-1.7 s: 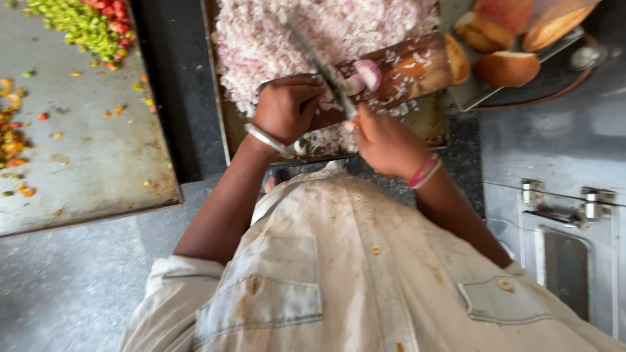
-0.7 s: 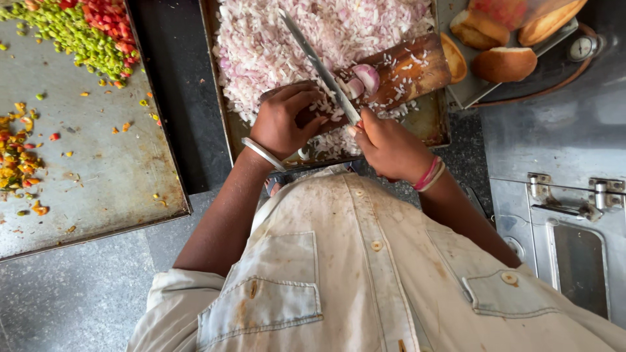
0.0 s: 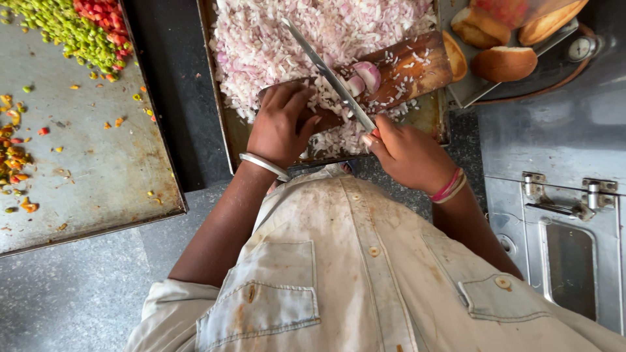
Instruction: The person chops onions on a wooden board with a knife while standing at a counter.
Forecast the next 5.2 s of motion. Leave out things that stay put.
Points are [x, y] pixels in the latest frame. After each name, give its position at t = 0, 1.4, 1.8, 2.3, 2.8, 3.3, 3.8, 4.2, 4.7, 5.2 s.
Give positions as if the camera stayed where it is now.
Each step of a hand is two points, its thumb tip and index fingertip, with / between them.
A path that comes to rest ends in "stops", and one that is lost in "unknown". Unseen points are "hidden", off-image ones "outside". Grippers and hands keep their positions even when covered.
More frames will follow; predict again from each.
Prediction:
long knife with red handle: [338, 86] [319, 81] [322, 75] [359, 47] [341, 71] [327, 81] [331, 82] [319, 96] [304, 113] [331, 97]
small pale onion piece: [317, 100] [317, 100] [315, 97] [322, 96] [330, 95] [328, 100] [327, 100] hidden hidden hidden
pale pink onion wedge: [355, 85] [355, 85] [355, 85] [355, 85] [355, 85] [355, 85] [355, 85] [355, 85] [339, 77] [322, 68]
left hand: [316, 118]/[312, 88] [315, 104]/[315, 84] [314, 108]/[314, 88] [340, 85]/[339, 72] [326, 107]/[331, 89] [319, 110]/[321, 103] [320, 109]/[318, 105] [306, 64]/[303, 59] [353, 82]/[353, 53] [327, 76]/[310, 43]
right hand: [368, 139]/[379, 132] [342, 127]/[355, 118] [347, 125]/[360, 120] [372, 115]/[382, 109] [364, 129]/[374, 122] [349, 130]/[362, 125] [359, 132]/[370, 117] [349, 141]/[366, 138] [348, 150]/[358, 144] [365, 130]/[374, 126]

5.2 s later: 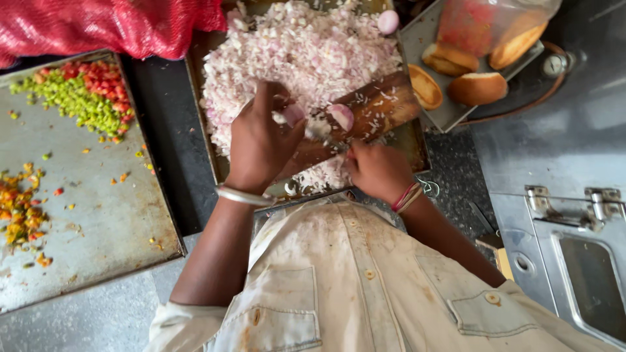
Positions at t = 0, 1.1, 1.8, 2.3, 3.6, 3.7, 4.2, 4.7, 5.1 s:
long knife with red handle: [311, 135] [312, 127] [310, 116] [315, 128] [307, 121] [303, 119] [306, 120] [312, 133] [309, 118]
pale pink onion wedge: [292, 115] [300, 146] [308, 140] [306, 140] [303, 141] [303, 142] [305, 146] stops
left hand: [300, 120]/[281, 95] [302, 155]/[298, 137] [311, 151]/[307, 134] [310, 150]/[308, 141] [307, 152]/[303, 149] [307, 153]/[303, 149] [306, 154]/[303, 150] [306, 155]/[304, 150] [303, 153]/[304, 139]
right hand: [345, 162]/[353, 158] [350, 169]/[358, 163] [339, 160]/[349, 159] [351, 171]/[358, 160] [339, 164]/[347, 159] [333, 166]/[343, 158] [334, 163]/[342, 156] [345, 181]/[358, 177] [339, 164]/[350, 159]

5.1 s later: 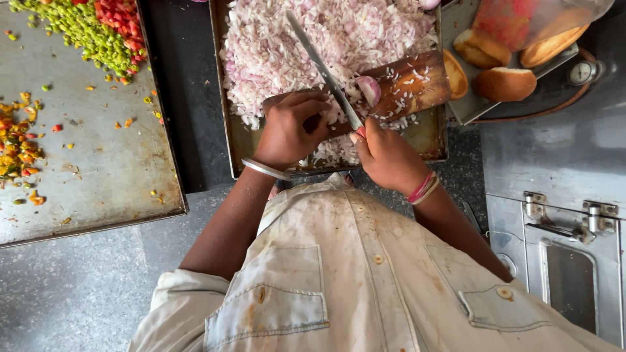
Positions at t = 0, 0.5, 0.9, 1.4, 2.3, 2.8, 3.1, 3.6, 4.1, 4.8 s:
long knife with red handle: [333, 85] [317, 91] [325, 86] [313, 94] [336, 88] [321, 96] [335, 94] [338, 136] [284, 108] [337, 118]
purple onion wedge: [369, 90] [369, 90] [369, 90] [369, 90] [369, 90] [369, 90] [369, 90] [369, 90] [371, 92] [307, 93]
left hand: [323, 121]/[326, 106] [319, 119]/[321, 111] [324, 123]/[318, 107] [318, 121]/[319, 113] [327, 113]/[325, 102] [323, 119]/[323, 110] [320, 117]/[325, 106] [340, 117]/[334, 112] [353, 94]/[354, 80] [294, 108]/[282, 90]
right hand: [356, 139]/[367, 136] [344, 146]/[353, 140] [353, 139]/[363, 135] [341, 147]/[351, 143] [355, 138]/[368, 137] [351, 142]/[357, 148] [357, 149]/[368, 145] [346, 155]/[351, 149] [340, 149]/[346, 145] [358, 148]/[366, 143]

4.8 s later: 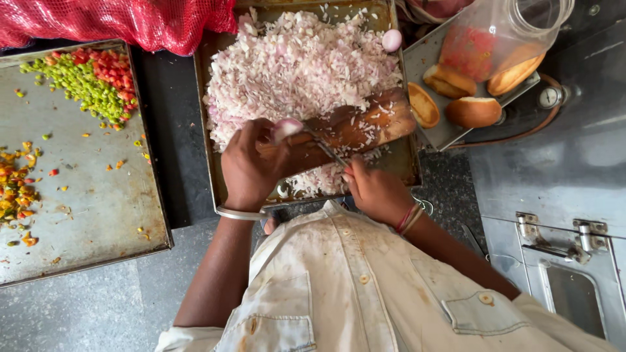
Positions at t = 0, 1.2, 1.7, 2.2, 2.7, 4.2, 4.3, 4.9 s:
long knife with red handle: [326, 149] [339, 89] [314, 129] [318, 119] [306, 122] [315, 131] [299, 130] [308, 113]
purple onion wedge: [288, 129] [284, 151] [289, 148] [296, 148] [297, 147] [295, 149] stops
left hand: [283, 142]/[271, 126] [297, 157]/[282, 140] [295, 154]/[288, 143] [298, 152]/[294, 142] [298, 151]/[295, 143] [291, 152]/[288, 148] stops
right hand: [346, 175]/[354, 170] [367, 148]/[365, 122] [337, 175]/[343, 164] [332, 174]/[342, 168] [327, 170]/[337, 166] [320, 170]/[332, 165] [321, 173]/[333, 167] [318, 171]/[327, 169]

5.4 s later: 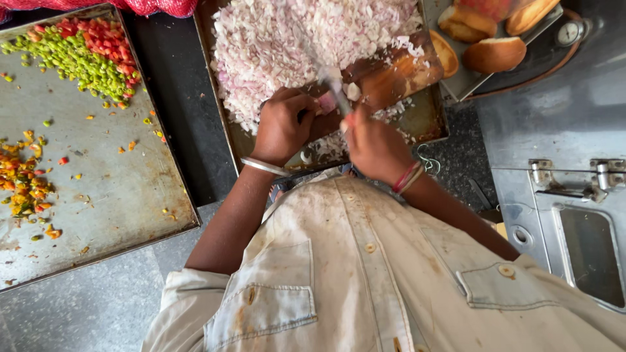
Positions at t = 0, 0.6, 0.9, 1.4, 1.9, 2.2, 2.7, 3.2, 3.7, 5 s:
long knife with red handle: [328, 74] [310, 88] [337, 61] [360, 62] [353, 66] [337, 84] [336, 105] [323, 93] [328, 99] [328, 91]
left hand: [311, 111]/[313, 108] [312, 112]/[314, 109] [316, 114]/[315, 110] [333, 122]/[334, 87] [323, 113]/[335, 89] [329, 112]/[324, 100] [318, 109]/[320, 102] [315, 109]/[316, 104] [315, 109]/[316, 104] [323, 114]/[324, 98]
right hand: [346, 131]/[356, 125] [339, 137]/[349, 133] [355, 119]/[363, 120] [371, 120]/[379, 119] [369, 129]/[380, 127] [367, 139]/[379, 139] [378, 152]/[389, 143] [358, 136]/[369, 129] [367, 145]/[380, 138] [351, 151]/[364, 137]

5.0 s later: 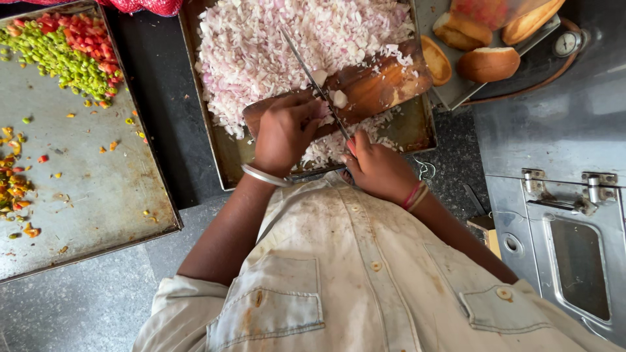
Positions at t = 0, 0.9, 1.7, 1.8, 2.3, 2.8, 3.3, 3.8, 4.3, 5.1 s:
long knife with red handle: [323, 96] [340, 88] [331, 97] [333, 97] [325, 85] [318, 83] [320, 91] [316, 82] [319, 95] [314, 97]
left hand: [317, 119]/[319, 103] [329, 115]/[325, 99] [324, 115]/[329, 109] [326, 118]/[324, 111] [327, 117]/[324, 111] [322, 105]/[316, 103] [321, 112]/[320, 108] [319, 110]/[315, 98] [319, 113]/[317, 107] [316, 114]/[319, 109]
right hand: [345, 156]/[357, 142] [369, 148]/[378, 134] [354, 158]/[364, 144] [354, 155]/[366, 145] [352, 148]/[362, 137] [349, 131]/[360, 123] [350, 143]/[362, 135] [348, 137]/[360, 127] [350, 143]/[363, 138] [351, 148]/[363, 140]

